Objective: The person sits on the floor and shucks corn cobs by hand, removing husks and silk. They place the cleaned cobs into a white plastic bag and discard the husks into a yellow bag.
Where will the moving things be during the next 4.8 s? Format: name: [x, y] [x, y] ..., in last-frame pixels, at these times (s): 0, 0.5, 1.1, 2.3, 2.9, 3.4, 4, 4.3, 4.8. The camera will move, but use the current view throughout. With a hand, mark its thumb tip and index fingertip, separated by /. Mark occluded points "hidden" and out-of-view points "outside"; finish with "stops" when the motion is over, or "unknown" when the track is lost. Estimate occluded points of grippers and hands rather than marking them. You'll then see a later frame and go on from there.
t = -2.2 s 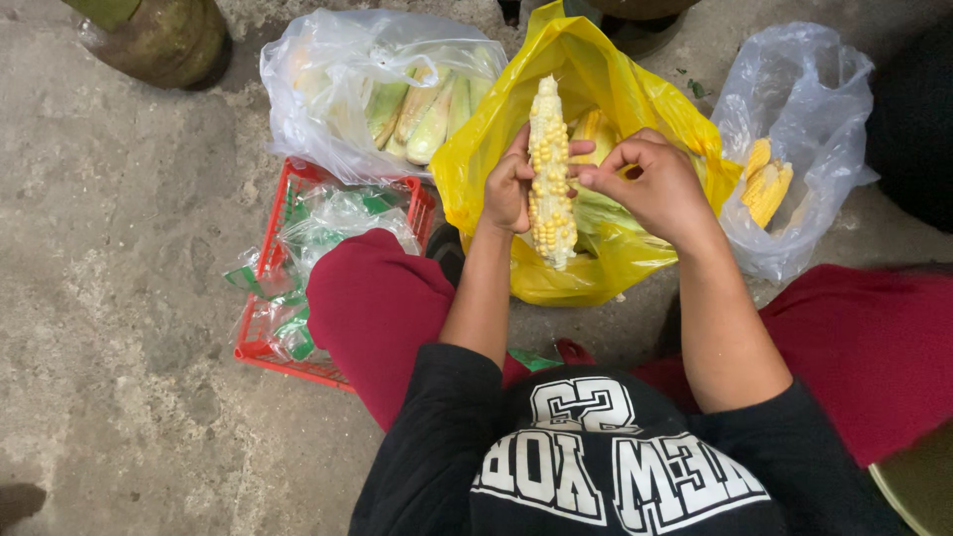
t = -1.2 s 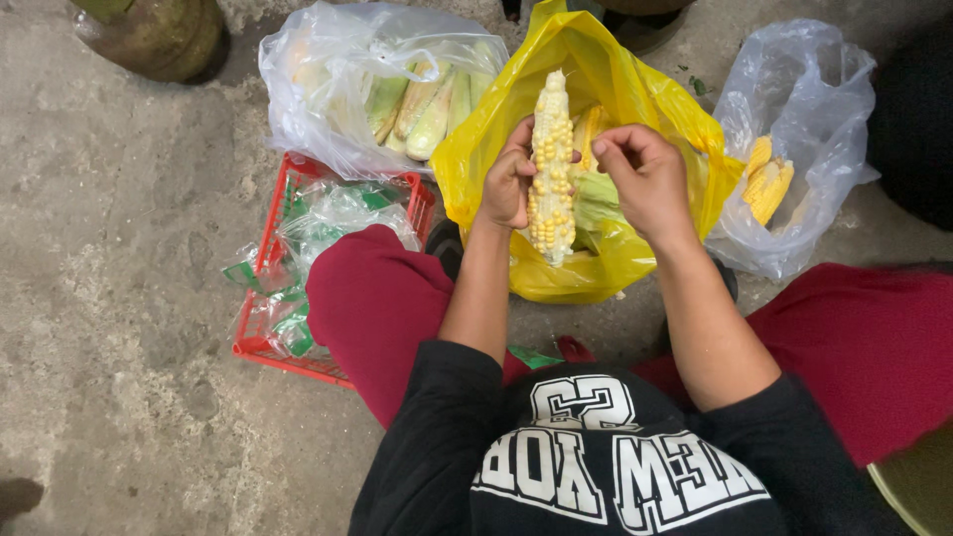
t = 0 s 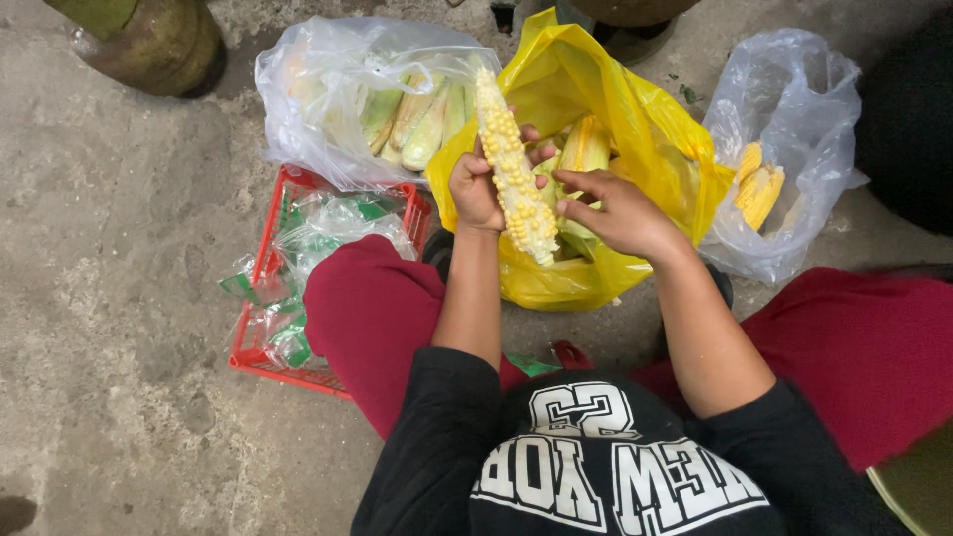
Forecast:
pale corn cob with sparse kernels: [515, 167] [507, 168] [517, 168] [549, 173] [547, 176] [567, 150] [568, 147] [540, 161] [790, 109]
left hand: [482, 162]/[508, 109] [478, 163]/[501, 107] [492, 163]/[512, 112] [546, 174]/[551, 125] [544, 175]/[551, 121] [575, 175]/[567, 128] [575, 173]/[563, 123] [543, 155]/[510, 110] [491, 120]/[489, 107]
right hand: [559, 213]/[554, 190] [560, 200]/[572, 184] [551, 193]/[563, 179] [570, 171]/[579, 162] [590, 157]/[605, 142] [593, 156]/[618, 125] [602, 152]/[617, 152] [567, 187]/[591, 150] [767, 194]/[766, 154]

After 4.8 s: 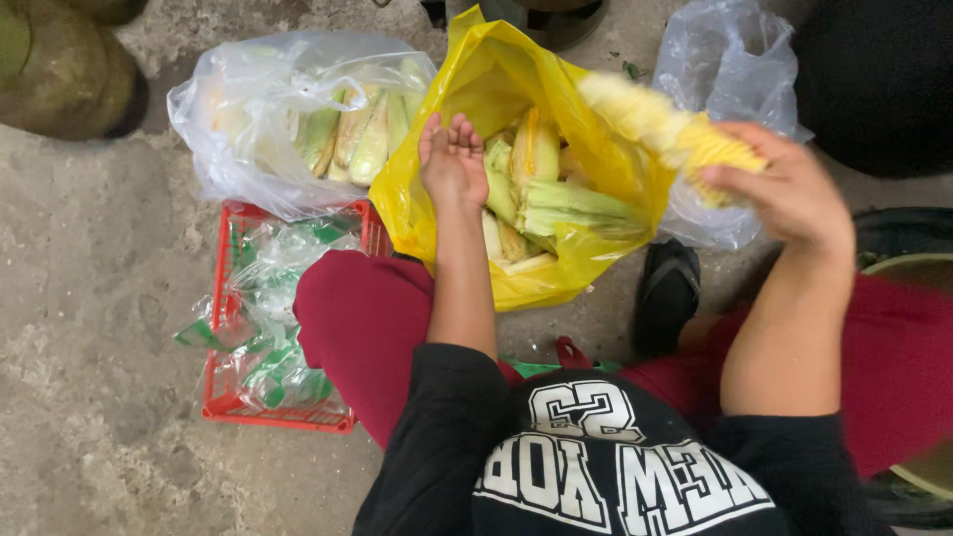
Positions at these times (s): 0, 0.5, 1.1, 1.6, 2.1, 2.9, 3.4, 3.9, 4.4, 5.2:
pale corn cob with sparse kernels: [673, 131] [715, 127] [641, 135] stops
plump yellow corn cob: [535, 153] [533, 151] [505, 175] [485, 182] [519, 170] [504, 214] [501, 231] [509, 247] [516, 233] [484, 206]
left hand: [439, 128]/[435, 114] [529, 187]/[507, 169] [538, 203]/[495, 161] [496, 192]/[456, 177] [549, 227]/[499, 157] [494, 171]/[515, 178] [491, 169]/[511, 156] [505, 180]/[528, 183] [481, 185]/[498, 155] [509, 164]/[470, 133]
right hand: [712, 174]/[707, 134] [696, 143]/[720, 139] [646, 173]/[664, 165] [566, 99]/[565, 118] [545, 113]/[557, 95] [541, 122]/[539, 152] [535, 135]/[500, 139] [539, 146]/[501, 125] [565, 120]/[553, 144] [463, 207]/[494, 222]

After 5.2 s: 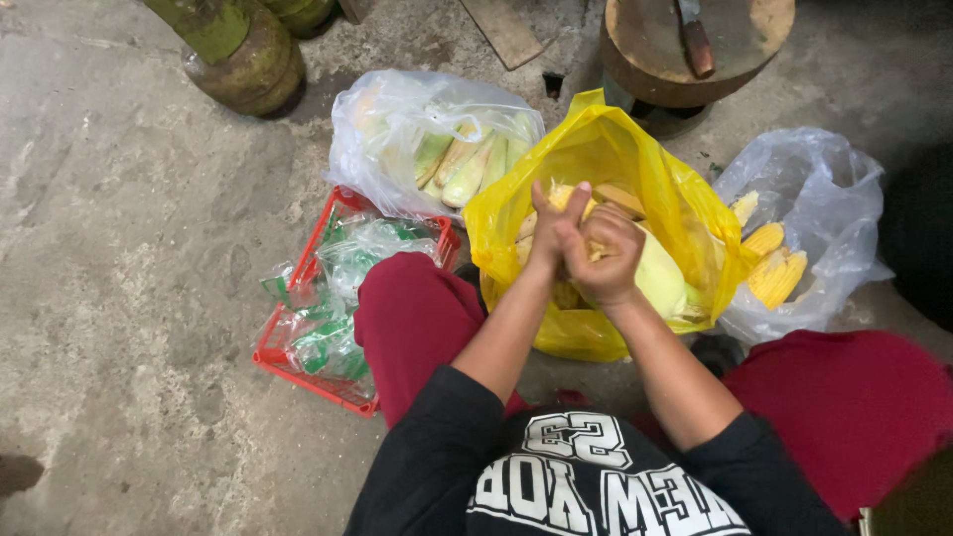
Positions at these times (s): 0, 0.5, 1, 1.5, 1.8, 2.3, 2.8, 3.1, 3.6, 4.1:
plump yellow corn cob: [593, 223] [533, 166] [531, 159] [551, 186] [561, 210] [613, 209] [616, 249] [599, 173] [560, 210] [553, 162]
pale green corn husk bunch: hidden [589, 252] [628, 242] [559, 294] [534, 316] hidden hidden hidden [548, 293] [613, 226]
left hand: [601, 209]/[573, 174] [512, 106]/[484, 95] [496, 102]/[475, 30] [554, 120]/[511, 41] [589, 161]/[568, 72] [645, 213]/[635, 186] [640, 246]/[633, 219] [634, 196]/[565, 132] [595, 202]/[594, 163] [577, 145]/[534, 111]
right hand: [563, 225]/[586, 246] [551, 329]/[599, 341] [726, 188]/[701, 210] [544, 290]/[524, 256] [517, 294]/[522, 266] [547, 253]/[566, 221] [533, 280]/[535, 253] [566, 246]/[577, 233] [565, 300]/[559, 283] [598, 200]/[614, 173]

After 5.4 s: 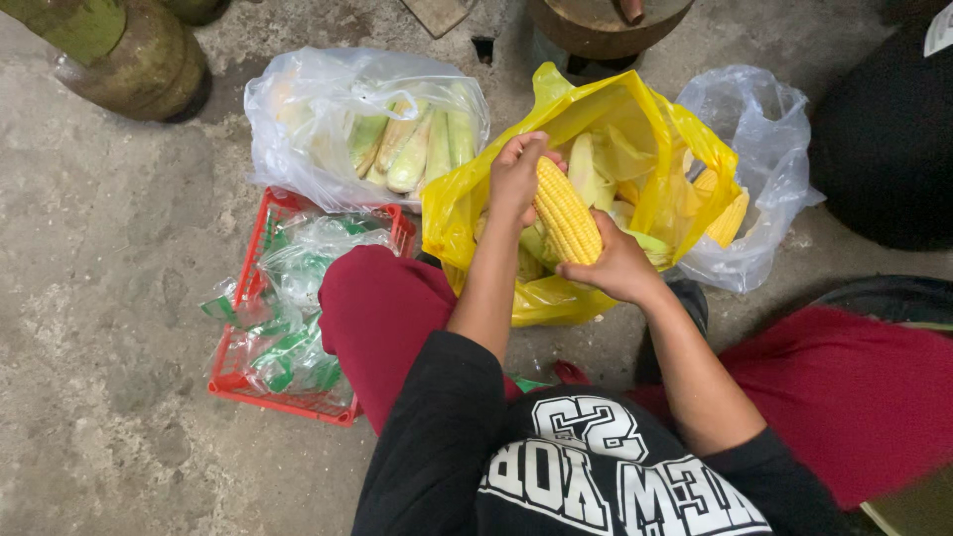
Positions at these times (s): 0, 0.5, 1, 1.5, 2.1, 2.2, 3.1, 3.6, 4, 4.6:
plump yellow corn cob: [564, 210] [602, 228] [737, 146] [809, 137] [781, 214] [769, 232] stops
yellow corn cob with pale tip: hidden hidden hidden hidden hidden hidden [538, 237] [538, 244] [567, 222] [578, 204]
long green corn husk: [622, 237] [622, 237] [622, 237] [622, 237] [622, 237] [622, 237] [535, 194] [541, 207] [538, 184] [492, 215]
left hand: [547, 138]/[548, 135] [512, 126]/[516, 111] [521, 138]/[523, 136] [569, 190]/[548, 175] [560, 189]/[541, 177] [563, 192]/[544, 181] [509, 223]/[473, 192] [515, 218]/[501, 191] [517, 193]/[501, 171] [580, 175]/[559, 151]
right hand: [564, 273]/[588, 215] [648, 251]/[593, 245] [738, 222]/[728, 167] [794, 144]/[797, 137] [766, 238]/[839, 209] [758, 252]/[830, 217] [559, 228]/[554, 225] [529, 263]/[559, 251] [555, 228]/[581, 212] [606, 156]/[601, 143]

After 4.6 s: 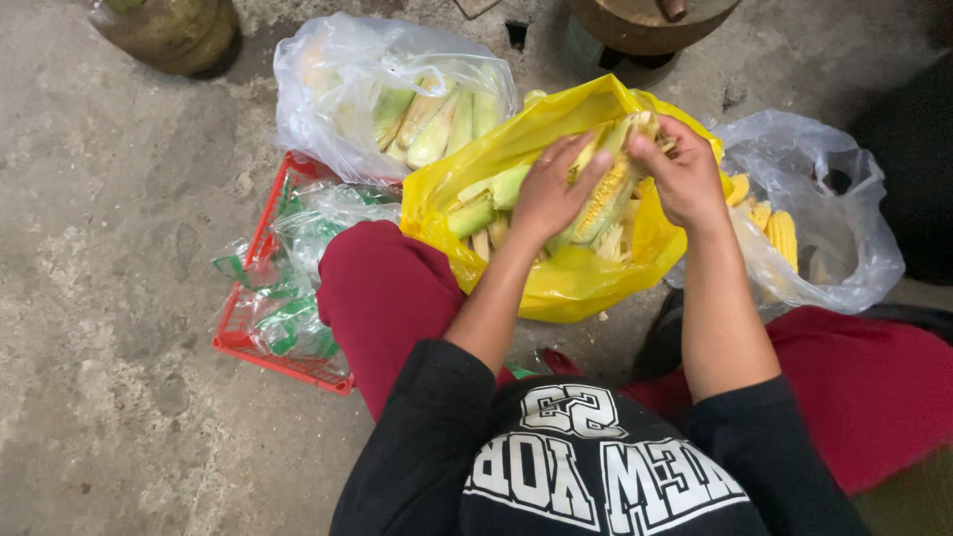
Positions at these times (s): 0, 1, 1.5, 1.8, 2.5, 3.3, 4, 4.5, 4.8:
yellow corn cob with pale tip: [600, 189] [590, 204] [631, 167] [619, 170] [541, 154] [521, 152] [571, 166] [510, 125] [505, 122]
pale green corn husk bunch: hidden hidden hidden hidden [547, 246] [546, 217] [573, 227] [566, 208] [559, 210]
left hand: [605, 159]/[586, 133] [585, 156]/[608, 167] [589, 167]/[577, 163] [587, 175]/[570, 165] [510, 71]/[503, 72] [541, 110]/[514, 80] [589, 111]/[552, 75] [550, 125]/[522, 119] [536, 123]/[522, 122]
right hand: [635, 143]/[631, 128] [648, 121]/[588, 134] [688, 100]/[655, 113] [711, 113]/[683, 141] [573, 219]/[595, 237] [546, 235]/[558, 220] [559, 190]/[567, 166] [548, 178]/[553, 146] [536, 185]/[548, 163]

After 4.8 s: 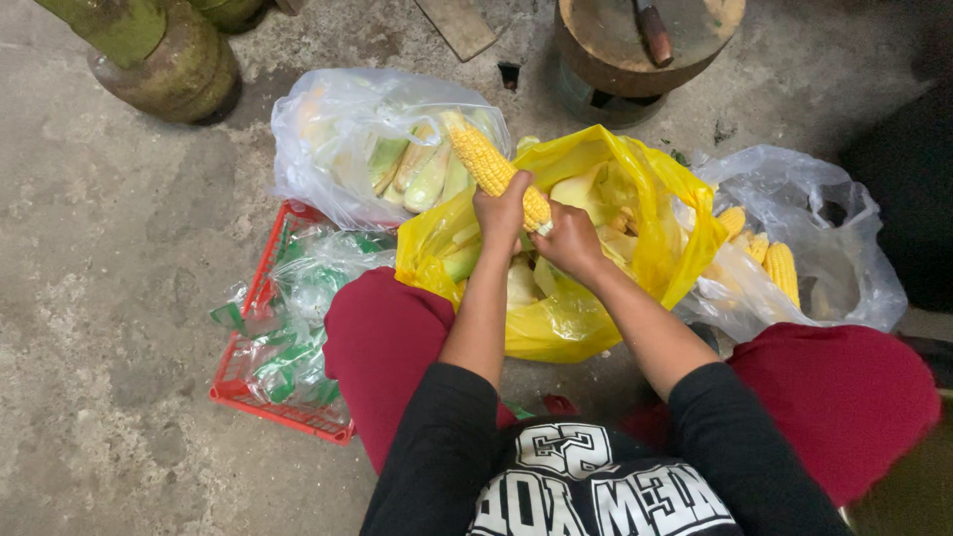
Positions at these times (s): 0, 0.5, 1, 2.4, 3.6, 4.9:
yellow corn cob with pale tip: [496, 173] [483, 181] [548, 193] [563, 232] [549, 250] [820, 234]
pale green corn husk bunch: [551, 256] [561, 242] [598, 261] stops
left hand: [525, 173]/[512, 172] [508, 192]/[497, 180] [568, 227]/[562, 183] [560, 216]/[594, 210] [542, 217]/[582, 245] [590, 291]/[577, 268]
right hand: [529, 230]/[539, 209] [547, 246]/[559, 215] [594, 178]/[594, 165] [611, 176]/[609, 157] [604, 192]/[597, 194] [801, 231]/[810, 240]

